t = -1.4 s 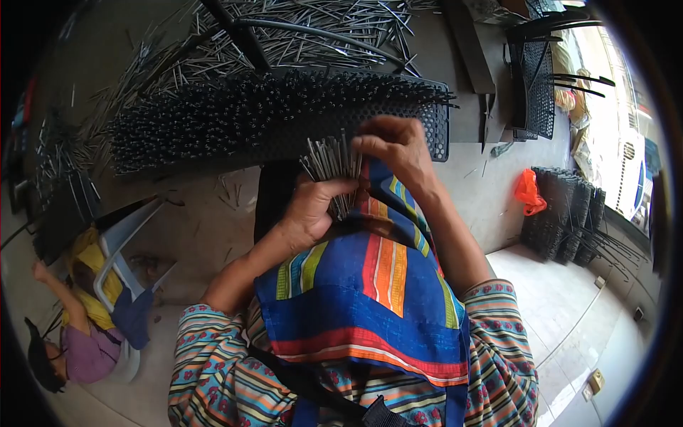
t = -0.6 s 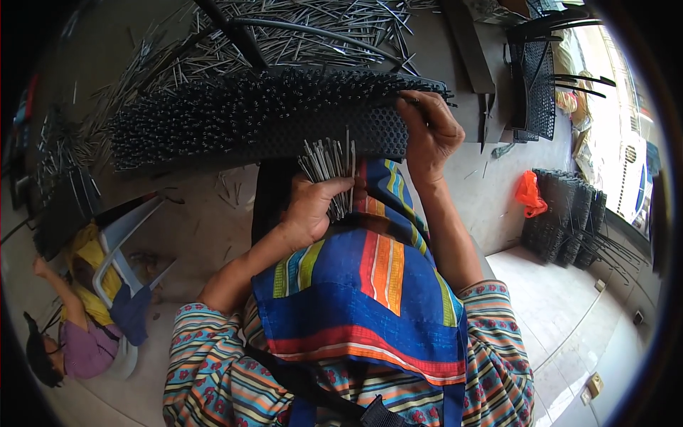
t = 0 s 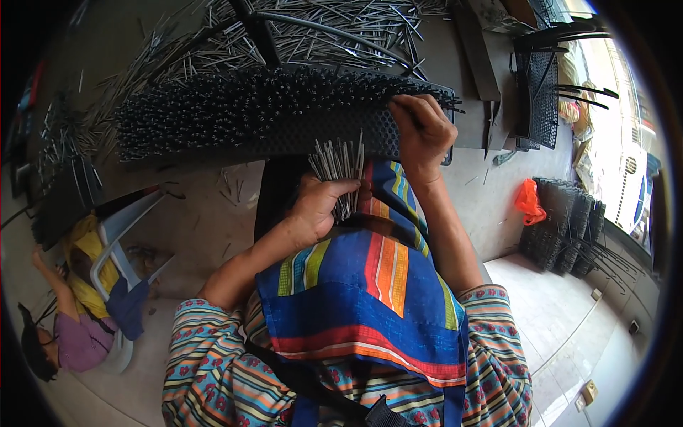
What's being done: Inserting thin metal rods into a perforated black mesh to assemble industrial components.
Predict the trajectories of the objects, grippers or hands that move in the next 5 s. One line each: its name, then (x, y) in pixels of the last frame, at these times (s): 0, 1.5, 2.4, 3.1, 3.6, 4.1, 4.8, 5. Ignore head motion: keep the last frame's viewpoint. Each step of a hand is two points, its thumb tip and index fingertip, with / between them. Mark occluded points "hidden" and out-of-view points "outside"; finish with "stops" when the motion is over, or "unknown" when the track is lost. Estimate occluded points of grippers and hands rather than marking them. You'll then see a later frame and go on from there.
bundle of thin metal rods: (339, 169) (323, 166) (322, 164) (327, 161) (326, 164) (325, 166) (331, 164) (340, 172)
left hand: (356, 183)/(359, 171) (344, 181)/(346, 170) (343, 172)/(347, 165) (348, 172)/(354, 163) (345, 177)/(350, 166) (347, 179)/(352, 170) (352, 178)/(355, 165) (361, 187)/(368, 175)
right hand: (396, 105)/(398, 99) (359, 111)/(360, 104) (381, 107)/(382, 102) (384, 119)/(387, 112) (375, 115)/(373, 104) (377, 116)/(372, 108) (375, 137)/(379, 131) (363, 153)/(365, 152)

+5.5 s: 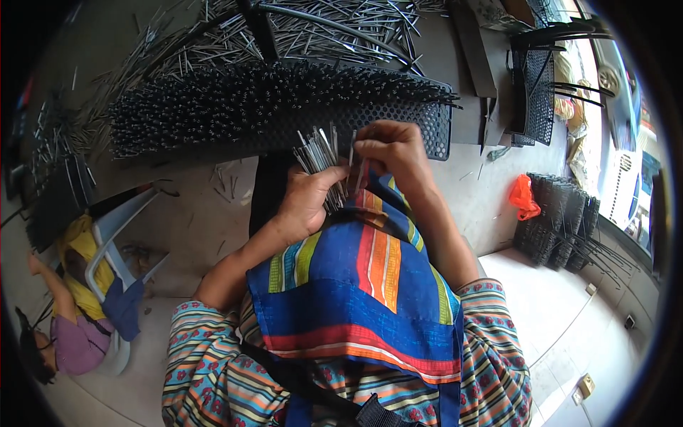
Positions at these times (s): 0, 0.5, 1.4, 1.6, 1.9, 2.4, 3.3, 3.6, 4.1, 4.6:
bundle of thin metal rods: (322, 159) (320, 166) (320, 160) (320, 161) (321, 161) (315, 168) (311, 163) stops
left hand: (348, 168)/(350, 156) (340, 173)/(345, 166) (341, 169)/(345, 161) (340, 169)/(345, 162) (342, 170)/(345, 161) (336, 178)/(342, 166) (329, 169)/(334, 162) (327, 169)/(329, 163) (331, 166)/(333, 159) (331, 167)/(335, 158)
right hand: (358, 143)/(359, 143) (404, 107)/(405, 100) (390, 107)/(394, 102) (388, 106)/(391, 100) (387, 107)/(392, 99) (338, 139)/(341, 140) (359, 110)/(360, 103) (354, 132)/(354, 122) (345, 112)/(347, 102) (349, 104)/(350, 95)

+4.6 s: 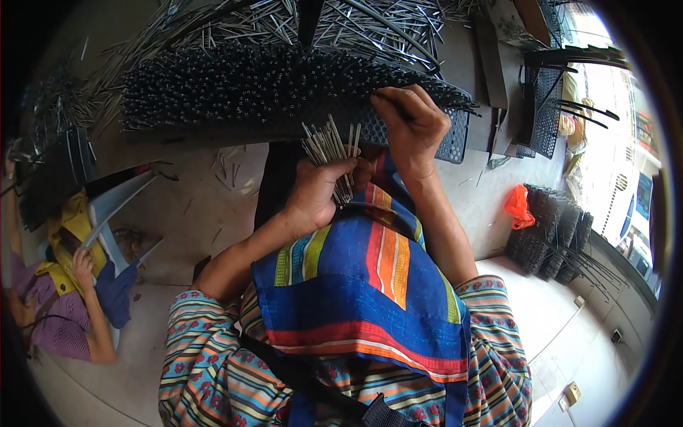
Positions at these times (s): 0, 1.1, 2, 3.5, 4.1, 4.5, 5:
bundle of thin metal rods: (333, 152) (330, 148) (340, 149) (346, 180) (319, 141) (329, 127) (344, 146)
left hand: (353, 159)/(357, 151) (353, 155)/(357, 149) (362, 157)/(370, 153) (358, 190)/(365, 183) (336, 152)/(341, 143) (346, 139)/(351, 128) (363, 157)/(368, 144)
right hand: (380, 99)/(382, 91) (408, 111)/(410, 106) (390, 106)/(387, 89) (408, 112)/(412, 106) (410, 134)/(423, 113) (413, 103)/(421, 83) (369, 147)/(368, 120)

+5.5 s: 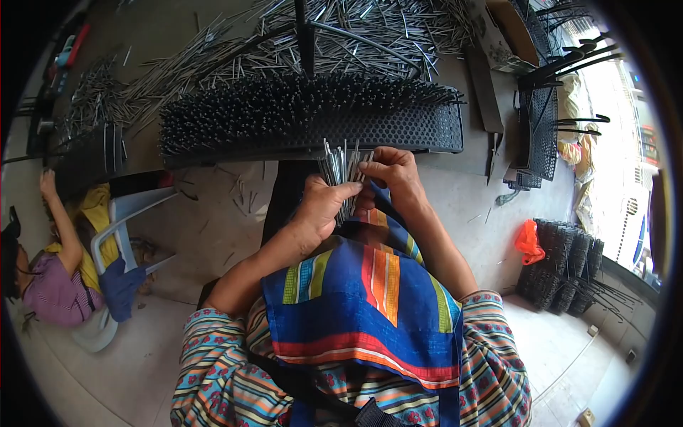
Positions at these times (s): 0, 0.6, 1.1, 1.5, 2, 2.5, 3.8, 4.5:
bundle of thin metal rods: (343, 173) (334, 165) (334, 165) (333, 163) (332, 164) (330, 163) (338, 158) (340, 162)
left hand: (358, 181)/(364, 174) (348, 170)/(356, 165) (350, 171)/(356, 165) (347, 168)/(353, 164) (347, 167)/(353, 163) (347, 165)/(353, 162) (354, 163)/(358, 163) (353, 167)/(358, 165)
right hand: (361, 165)/(368, 171) (378, 112)/(379, 107) (363, 116)/(364, 109) (355, 109)/(354, 102) (357, 110)/(346, 99) (355, 129)/(353, 117) (382, 111)/(382, 104) (371, 110)/(371, 101)

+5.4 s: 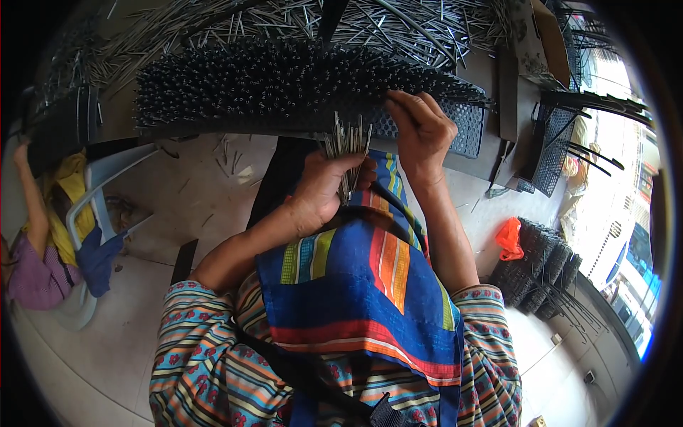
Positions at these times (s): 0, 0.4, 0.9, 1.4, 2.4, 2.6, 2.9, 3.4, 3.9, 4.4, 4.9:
bundle of thin metal rods: (347, 148) (351, 153) (343, 151) (343, 149) (328, 166) (326, 157) (321, 160) (318, 158) (318, 156) (315, 155) (323, 159)
left hand: (363, 155)/(366, 152) (370, 163)/(376, 156) (361, 158)/(369, 155) (362, 158)/(369, 153) (342, 171)/(351, 170) (341, 164)/(351, 160) (336, 168)/(341, 163) (334, 167)/(339, 160) (335, 162)/(341, 157) (333, 164)/(339, 156) (345, 166)/(352, 153)
right hand: (394, 103)/(396, 93) (378, 137)/(378, 137) (426, 110)/(426, 104) (411, 107)/(413, 99) (366, 104)/(368, 99) (357, 106)/(357, 97) (344, 96)/(345, 86) (336, 99)/(329, 80) (354, 114)/(354, 82) (347, 104)/(348, 96) (352, 144)/(352, 144)

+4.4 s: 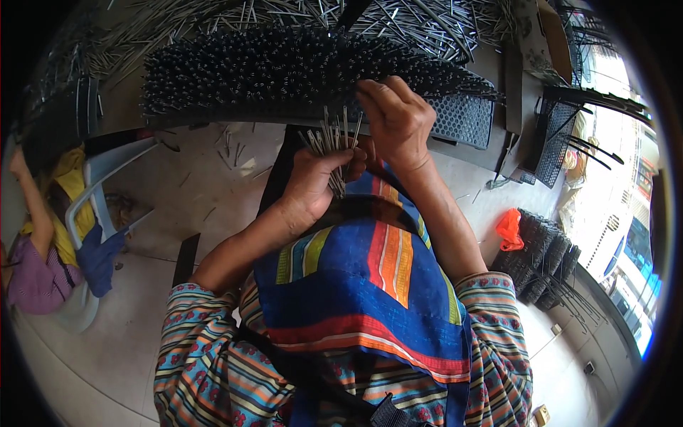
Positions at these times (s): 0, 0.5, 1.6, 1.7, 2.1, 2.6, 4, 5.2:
bundle of thin metal rods: (333, 144) (342, 148) (340, 151) (342, 146) (344, 142) (344, 141) (346, 141) (353, 143)
left hand: (352, 154)/(357, 146) (364, 155)/(370, 142) (360, 162)/(365, 154) (362, 154)/(367, 147) (364, 150)/(368, 144) (363, 148)/(368, 143) (363, 151)/(367, 143) (374, 153)/(378, 143)
right hand: (367, 93)/(368, 86) (371, 133)/(371, 133) (400, 98)/(399, 88) (393, 98)/(393, 88) (385, 89)/(385, 78) (375, 93)/(373, 82) (377, 97)/(378, 94) (377, 129)/(378, 134)

